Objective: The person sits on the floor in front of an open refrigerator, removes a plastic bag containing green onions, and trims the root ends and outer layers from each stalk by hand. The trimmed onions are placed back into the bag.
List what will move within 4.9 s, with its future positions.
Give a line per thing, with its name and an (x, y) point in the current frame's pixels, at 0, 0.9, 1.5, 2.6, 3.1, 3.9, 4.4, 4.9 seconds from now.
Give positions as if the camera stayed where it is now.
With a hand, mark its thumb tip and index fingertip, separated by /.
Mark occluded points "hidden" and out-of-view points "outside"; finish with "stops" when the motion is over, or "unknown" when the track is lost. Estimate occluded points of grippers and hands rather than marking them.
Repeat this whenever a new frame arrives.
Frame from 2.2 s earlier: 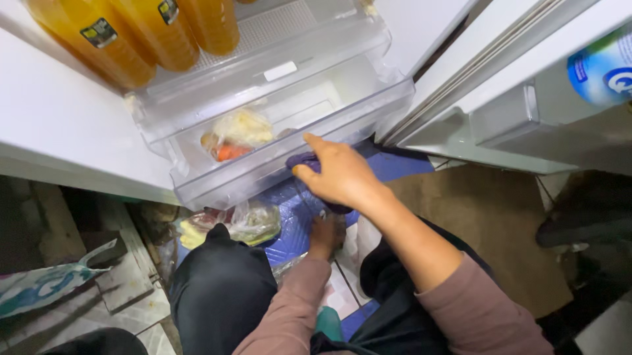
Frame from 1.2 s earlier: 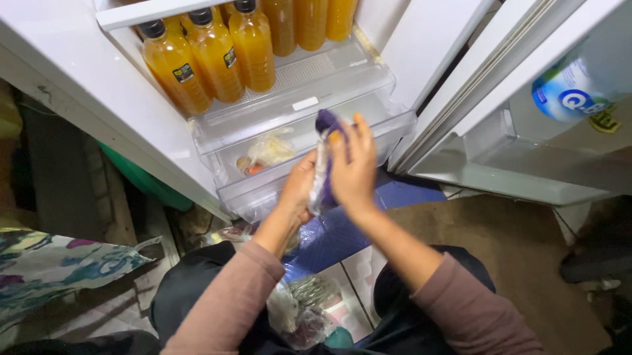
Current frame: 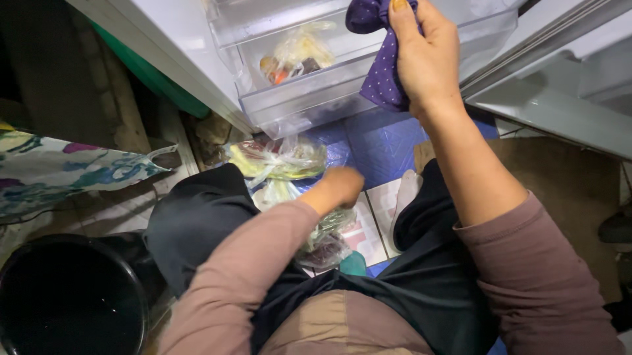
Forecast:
purple polka-dot cloth: (383, 57) (434, 33) (382, 49) (411, 64) (415, 48) (393, 57) (410, 46) (451, 7)
plastic bag of grey-green produce: (331, 225) (375, 122) (337, 127) hidden hidden hidden hidden hidden
plastic bag of dark red produce: (324, 252) (324, 252) (324, 252) (331, 251) (368, 205) (333, 10) (367, 3) (354, 18)
left hand: (344, 199)/(347, 194) (355, 94)/(380, 92) (349, 76)/(366, 70) (341, 234)/(345, 229) (361, 197)/(362, 197) (287, 30)/(285, 42) (338, 72)/(325, 85) (307, 55)/(285, 51)
right hand: (397, 4)/(383, 15) outside (395, 2)/outside (435, 7)/(422, 15) outside (413, 25)/(384, 17) (441, 3)/outside outside

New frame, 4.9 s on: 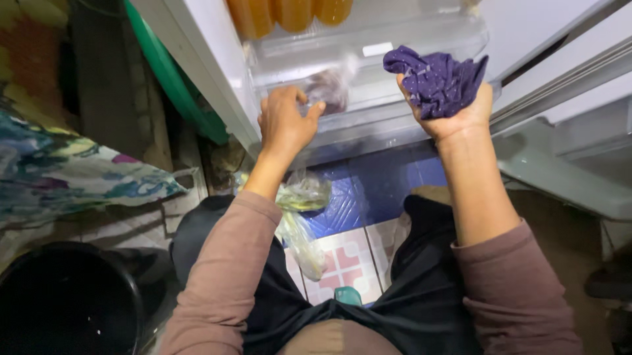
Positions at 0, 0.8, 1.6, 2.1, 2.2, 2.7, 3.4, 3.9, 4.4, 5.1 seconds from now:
purple polka-dot cloth: (436, 81) (390, 97) (358, 130) (326, 174) (364, 129) (449, 80) (405, 103) (382, 94) (517, 37) (534, 45)
clear plastic crisper drawer: (370, 113) (370, 113) (370, 113) (370, 113) (370, 113) (367, 114) (370, 103) (358, 106) (362, 88) (362, 88)
long plastic bag of pale stalks: (303, 247) (299, 241) (339, 106) (269, 66) (288, 58) (387, 88) hidden hidden hidden hidden
left hand: (320, 108)/(302, 104) (319, 256)/(321, 249) (339, 100)/(344, 103) (252, 50)/(262, 36) (275, 59)/(275, 47) (341, 142)/(337, 112) (328, 99)/(334, 84) (336, 102)/(333, 76) (338, 128)/(334, 113) (372, 108)/(368, 94)
right hand: (469, 62)/(441, 47) (410, 71)/(390, 74) (369, 92)/(370, 73) (318, 164)/(312, 145) (358, 135)/(358, 109) (451, 74)/(464, 58) (399, 97)/(415, 84) (382, 79)/(393, 76) (521, 52)/(527, 34) (535, 51)/(542, 51)

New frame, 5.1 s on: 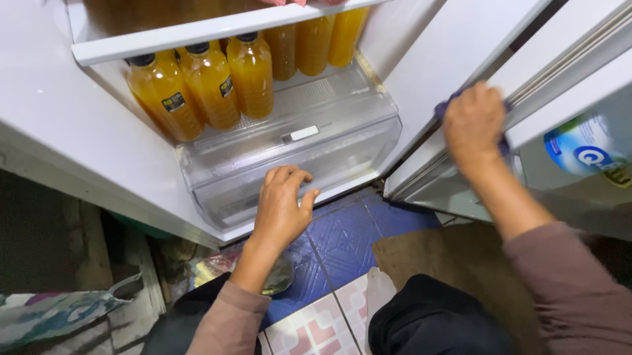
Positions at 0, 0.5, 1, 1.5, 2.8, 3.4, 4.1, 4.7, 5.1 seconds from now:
purple polka-dot cloth: (452, 106) (467, 93) (497, 66) (125, 272) outside outside outside (228, 324) (231, 325)
left hand: (316, 193)/(309, 180) (319, 191)/(312, 179) (343, 202)/(330, 186) (75, 309)/(68, 311) outside outside outside outside (181, 352)/(176, 351)
right hand: (455, 112)/(461, 111) (435, 142)/(435, 138) (518, 45)/(518, 27) (172, 247)/(148, 225) outside outside (115, 353)/(121, 343) (229, 311)/(234, 299) (229, 331)/(225, 322)

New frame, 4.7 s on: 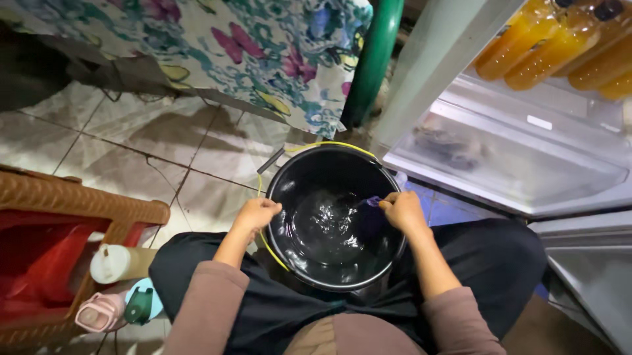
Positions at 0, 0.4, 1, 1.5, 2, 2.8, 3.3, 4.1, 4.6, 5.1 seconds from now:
purple polka-dot cloth: (370, 211) (349, 218) (325, 222) (331, 232) (323, 223) (316, 213) (322, 212) (337, 221) (342, 213) (335, 216)
left hand: (281, 205)/(274, 204) (332, 199)/(327, 197) (325, 204)/(335, 212) (315, 214)/(307, 218) (316, 205)/(324, 210) (311, 211)/(316, 215) (314, 206)/(311, 208) (319, 184)/(344, 202) (347, 204)/(358, 202) (348, 224)/(342, 205)
right hand: (380, 203)/(387, 200) (331, 223)/(331, 216) (319, 213)/(328, 221) (343, 227)/(346, 220) (310, 213)/(322, 220) (324, 195)/(327, 202) (327, 182)/(333, 177) (342, 209)/(338, 200) (360, 186)/(324, 174) (318, 202)/(335, 199)

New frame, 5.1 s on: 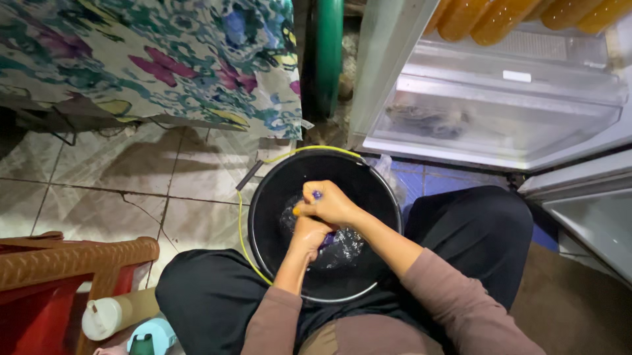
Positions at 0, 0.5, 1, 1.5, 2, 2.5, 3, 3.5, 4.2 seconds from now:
purple polka-dot cloth: (322, 219) (316, 203) (306, 198) (304, 192) (261, 150) (123, 225) stops
black bucket with yellow handle: (325, 225) (325, 225) (325, 225) (325, 225) (325, 225) (325, 225) (328, 229) (297, 233) (209, 258)
left hand: (338, 224)/(328, 204) (332, 220)/(317, 212) (314, 209)/(299, 200) (286, 201)/(275, 186) (264, 207)/(257, 199) (272, 210)/(273, 205) (257, 224)/(249, 223) (224, 238)/(220, 238) (136, 285)/(133, 286)
right hand: (299, 211)/(316, 204) (304, 197)/(318, 203) (302, 200)/(303, 188) (326, 195)/(318, 164) (284, 191)/(261, 177) (317, 182)/(303, 170) (380, 188)/(388, 175) (341, 186)/(343, 172) (239, 197)/(241, 191)

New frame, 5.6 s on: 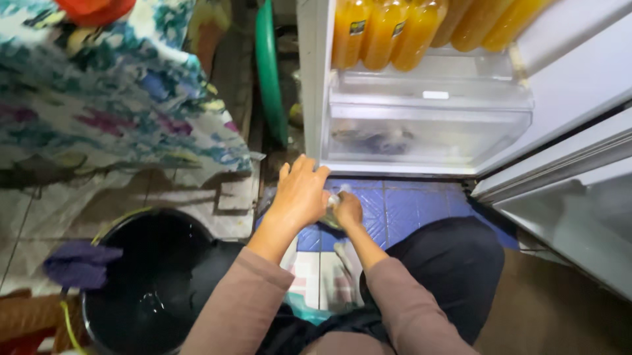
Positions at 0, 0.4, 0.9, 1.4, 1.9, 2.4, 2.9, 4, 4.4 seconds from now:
plastic bag of green onions and chilies: (334, 209) (382, 196) (412, 200) (391, 232) (392, 224) (375, 222) (375, 226) (378, 224) (363, 215)
green onion stalks: hidden hidden hidden hidden hidden (357, 233) (357, 233) (358, 227) (368, 222)
left hand: (328, 196)/(326, 173) (377, 192)/(384, 175) (426, 180)/(423, 172) (381, 213)/(374, 208) (371, 203)/(360, 207) (345, 211)/(343, 206) (343, 229)/(343, 200) (352, 226)/(341, 193) (331, 204)/(331, 188)
right hand: (334, 204)/(338, 196) (393, 185)/(396, 178) (437, 207)/(443, 196) (409, 233)/(410, 235) (433, 220)/(434, 217) (373, 248)/(392, 207) (353, 256)/(356, 237) (340, 234)/(349, 217) (368, 238)/(365, 230)

